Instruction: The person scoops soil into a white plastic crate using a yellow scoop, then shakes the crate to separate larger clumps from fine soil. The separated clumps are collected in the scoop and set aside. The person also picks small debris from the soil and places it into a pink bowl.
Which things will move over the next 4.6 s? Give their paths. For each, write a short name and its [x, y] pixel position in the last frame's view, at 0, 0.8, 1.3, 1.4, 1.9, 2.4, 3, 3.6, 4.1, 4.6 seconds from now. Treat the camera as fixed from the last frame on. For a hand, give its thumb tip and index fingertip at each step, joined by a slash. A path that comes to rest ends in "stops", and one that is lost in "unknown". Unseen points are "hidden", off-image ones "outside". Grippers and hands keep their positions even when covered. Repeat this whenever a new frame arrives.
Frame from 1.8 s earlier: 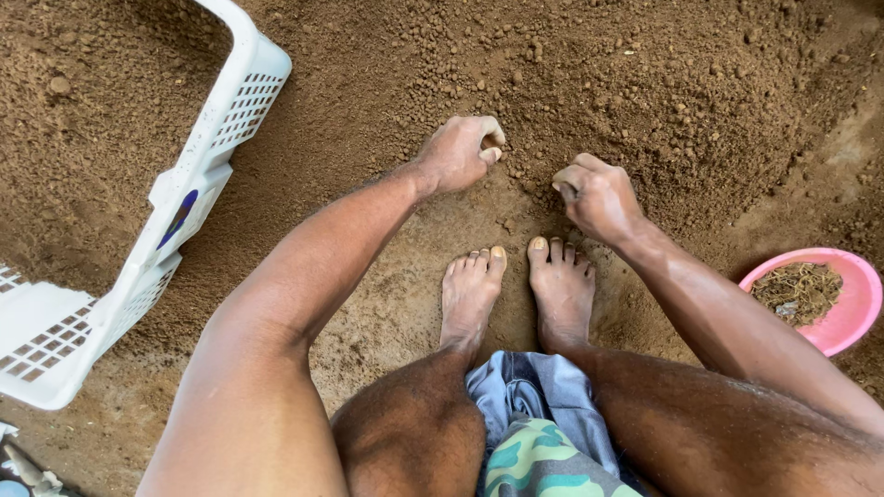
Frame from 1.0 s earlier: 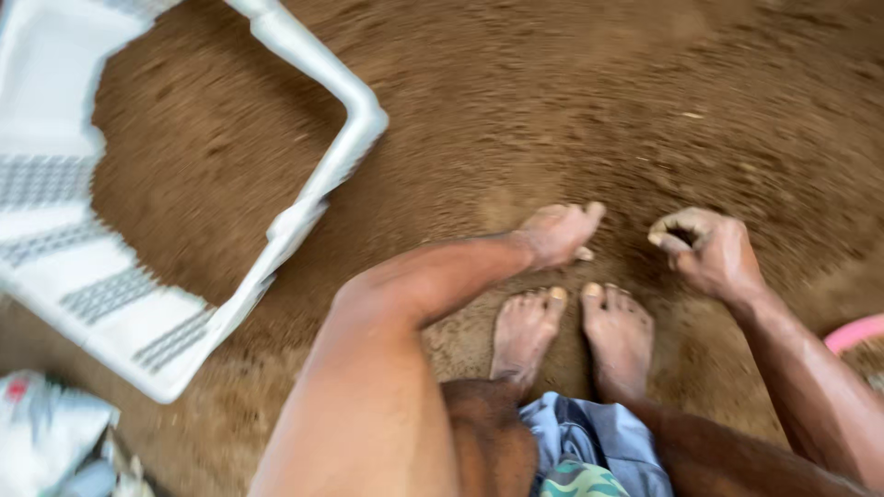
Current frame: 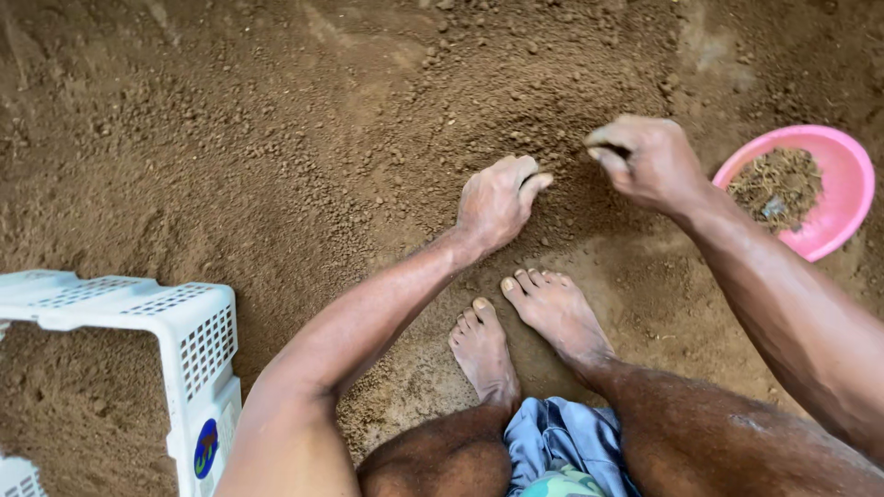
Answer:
yellow plastic scoop: hidden hidden hidden hidden hidden hidden outside [806, 31] [630, 84] [611, 139]
left hand: [548, 178]/[529, 183] [443, 205]/[435, 202] [442, 200]/[438, 195] [442, 202]/[438, 198] [433, 202]/[429, 196] [414, 153]/[405, 145] [423, 96]/[418, 77] [441, 33]/[443, 7] [460, 94]/[452, 62] [517, 93]/[497, 77]
right hand: [595, 147]/[589, 143] [463, 83]/[461, 81] [471, 145]/[471, 142] [487, 155]/[486, 158] [478, 162]/[487, 162] [755, 174]/[754, 170] outside [863, 35]/[883, 3] [626, 91]/[659, 27] [620, 111]/[616, 48]

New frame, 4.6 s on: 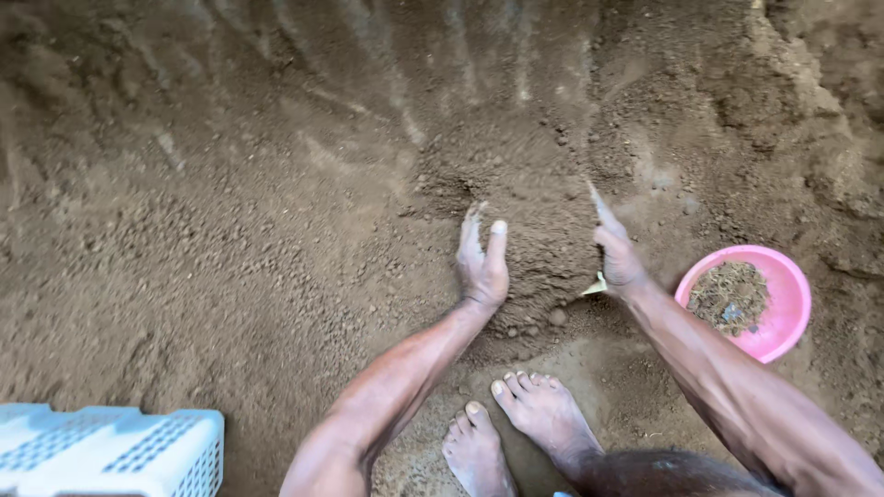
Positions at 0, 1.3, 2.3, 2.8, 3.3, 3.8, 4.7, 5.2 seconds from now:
yellow plastic scoop: [586, 262] hidden [702, 214] [532, 172] [589, 180] [68, 441] [725, 331] [699, 398]
left hand: [501, 225]/[481, 205] outside [419, 176]/[395, 149] [505, 165]/[473, 128] [498, 262]/[474, 211] [278, 395]/[255, 370] [415, 304]/[401, 280] [413, 282]/[393, 250]

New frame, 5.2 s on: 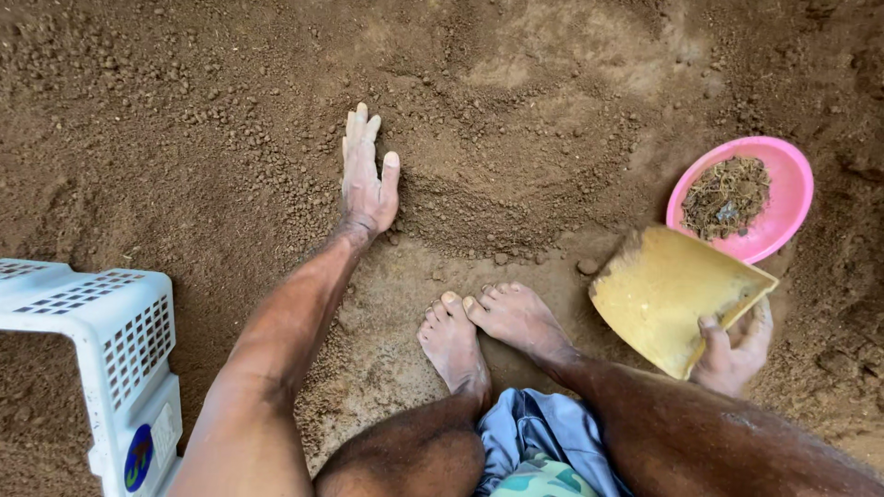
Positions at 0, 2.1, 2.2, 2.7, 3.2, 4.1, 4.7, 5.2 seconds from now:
yellow plastic scoop: [674, 297] [58, 396] [262, 334] [465, 255] [435, 226] [622, 188] [525, 73] outside
left hand: [394, 154]/[373, 117] [221, 269]/[195, 205] [345, 239]/[335, 194] [401, 221]/[390, 180] [440, 231]/[419, 186] [445, 77]/[428, 25] [581, 127]/[572, 72] [332, 195]/[313, 180]
right hand: [705, 321]/[752, 292] [334, 173]/[276, 38] [500, 170]/[503, 69] [530, 249]/[559, 207] [479, 224]/[490, 187] [672, 232]/[697, 208] [604, 123]/[603, 81] [385, 26]/outside

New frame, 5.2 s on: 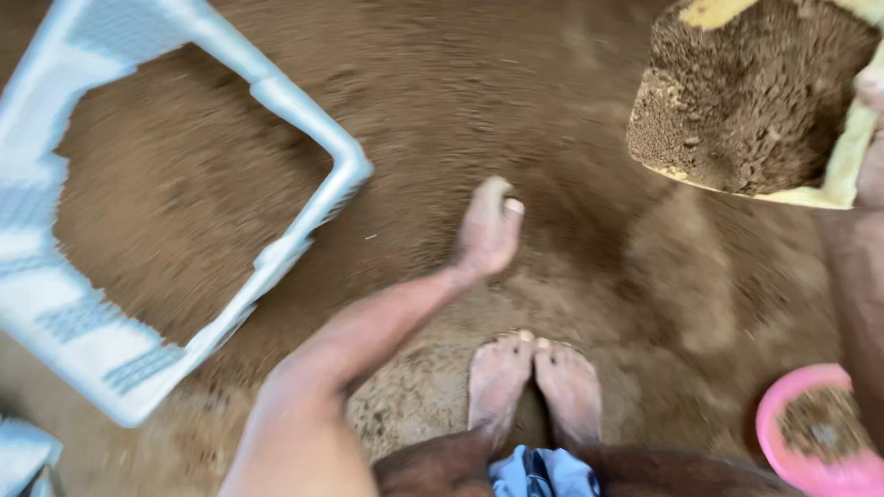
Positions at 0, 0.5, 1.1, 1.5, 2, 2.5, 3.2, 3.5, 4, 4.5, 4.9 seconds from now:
yellow plastic scoop: [757, 99] [403, 79] outside outside outside outside outside [852, 257] [820, 265] stops
left hand: [519, 201]/[511, 183] [513, 234]/[507, 219] [646, 130]/[642, 104] [713, 88]/[737, 65] [714, 90]/[738, 67] [729, 91]/[734, 73] [764, 246]/[759, 235] [765, 253]/[760, 238] [718, 270]/[708, 264] [694, 262]/[690, 255] [710, 298]/[704, 296]
right hand: [774, 110]/[750, 75] outside outside outside [764, 113]/[763, 106] [817, 141]/[813, 147] [776, 209]/[771, 216] [807, 182]/[803, 186] [735, 197]/[733, 206] [779, 216]/[782, 222] outside

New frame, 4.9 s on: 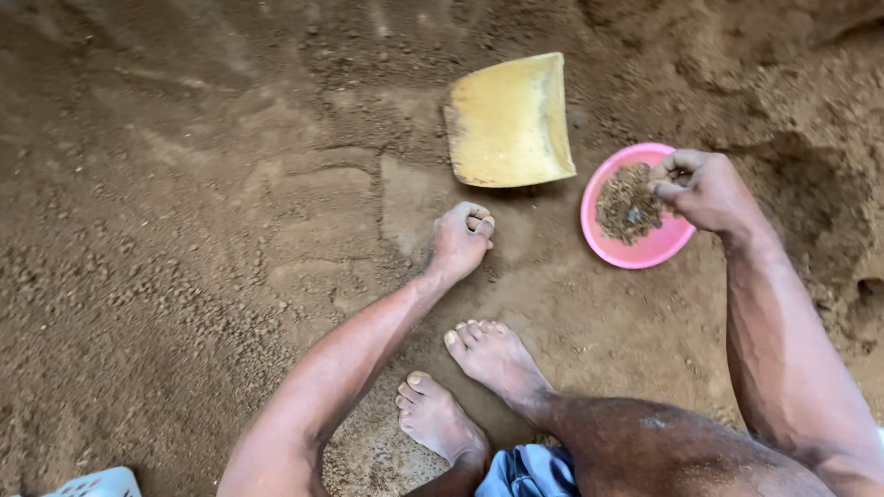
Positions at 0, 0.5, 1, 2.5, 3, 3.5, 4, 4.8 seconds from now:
pink bowl of debris: [638, 206] [644, 206] [606, 238] [288, 82] stops
left hand: [491, 219]/[487, 219] [467, 286]/[471, 270] [364, 313]/[345, 313] [312, 441]/[311, 440] [318, 414]/[317, 415] [321, 420]/[320, 420] [322, 420]/[321, 420] [319, 329]/[319, 329]
right hand: [653, 186]/[652, 177] [687, 194]/[705, 184] [642, 210]/[641, 212] [249, 370]/[247, 368] [208, 356]/[210, 362] [213, 364]/[215, 364] [252, 366]/[254, 362] [293, 57]/[289, 63]

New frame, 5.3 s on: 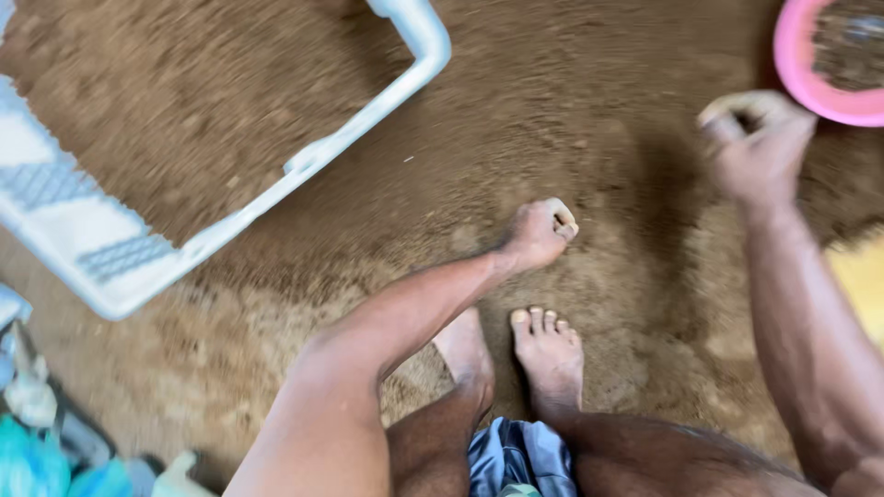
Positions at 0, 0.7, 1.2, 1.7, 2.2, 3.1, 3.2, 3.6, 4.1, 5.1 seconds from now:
left hand: [569, 226]/[566, 223] [469, 250]/[463, 248] [455, 250]/[452, 246] [444, 251]/[439, 247] [521, 201]/[521, 200] [491, 200]/[486, 195] [419, 203]/[418, 199] [178, 143]/[186, 140] [172, 145]/[182, 143] [148, 115]/[157, 119]
right hand: [704, 118]/[703, 123] [431, 186]/[433, 181] [402, 196]/[400, 194] [392, 199]/[392, 192] [798, 70]/[790, 78] [534, 7]/outside [420, 14]/[411, 9] outside outside outside

